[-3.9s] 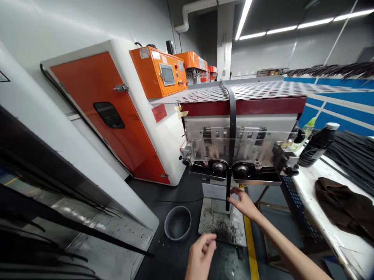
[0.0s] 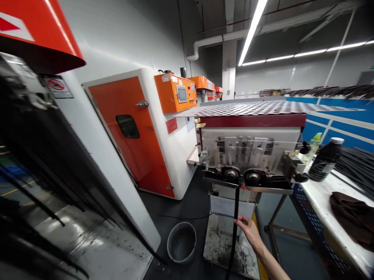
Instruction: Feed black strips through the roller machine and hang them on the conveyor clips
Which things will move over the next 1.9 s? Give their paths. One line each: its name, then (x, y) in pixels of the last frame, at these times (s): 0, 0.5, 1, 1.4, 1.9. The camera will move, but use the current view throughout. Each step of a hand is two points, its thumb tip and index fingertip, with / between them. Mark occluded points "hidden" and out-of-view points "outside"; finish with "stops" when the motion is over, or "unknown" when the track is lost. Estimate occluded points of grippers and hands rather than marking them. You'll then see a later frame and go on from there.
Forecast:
black strip: (236, 226) (184, 244) hidden outside outside

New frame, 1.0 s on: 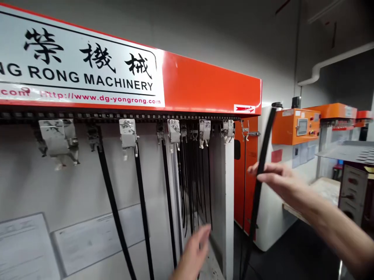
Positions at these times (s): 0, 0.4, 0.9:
black strip: (257, 191) (236, 198) (234, 185)
left hand: (212, 239)/(216, 225) (238, 125)/(233, 129) (232, 120)/(234, 130)
right hand: (256, 178)/(256, 176) (234, 191)/(241, 192) (231, 177)/(236, 179)

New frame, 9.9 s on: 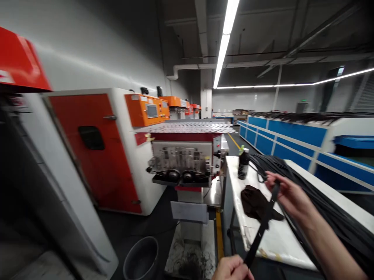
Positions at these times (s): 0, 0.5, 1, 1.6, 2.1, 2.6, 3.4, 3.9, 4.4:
black strip: (264, 226) (207, 183) (157, 145) (164, 137) (167, 120) (169, 129) (176, 142) (193, 151) (193, 158)

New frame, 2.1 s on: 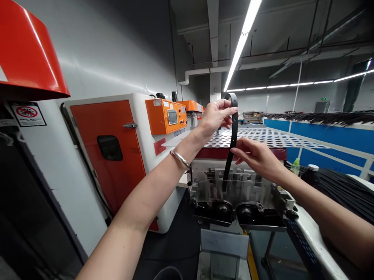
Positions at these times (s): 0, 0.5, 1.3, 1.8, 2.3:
black strip: (234, 128) (232, 141) (236, 159) (236, 165) (238, 175)
left hand: (239, 109)/(236, 111) (237, 127)/(233, 129) (238, 157)/(234, 158) outside outside
right hand: (231, 152)/(238, 157) (229, 163)/(234, 169) (250, 220)/(254, 229) (236, 236)/(236, 232) outside

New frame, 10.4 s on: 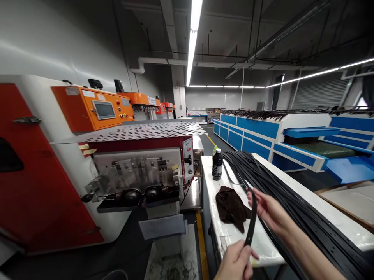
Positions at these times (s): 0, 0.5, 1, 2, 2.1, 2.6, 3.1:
black strip: (254, 214) (197, 182) (147, 154) (106, 131) (106, 133) (113, 143) (129, 155)

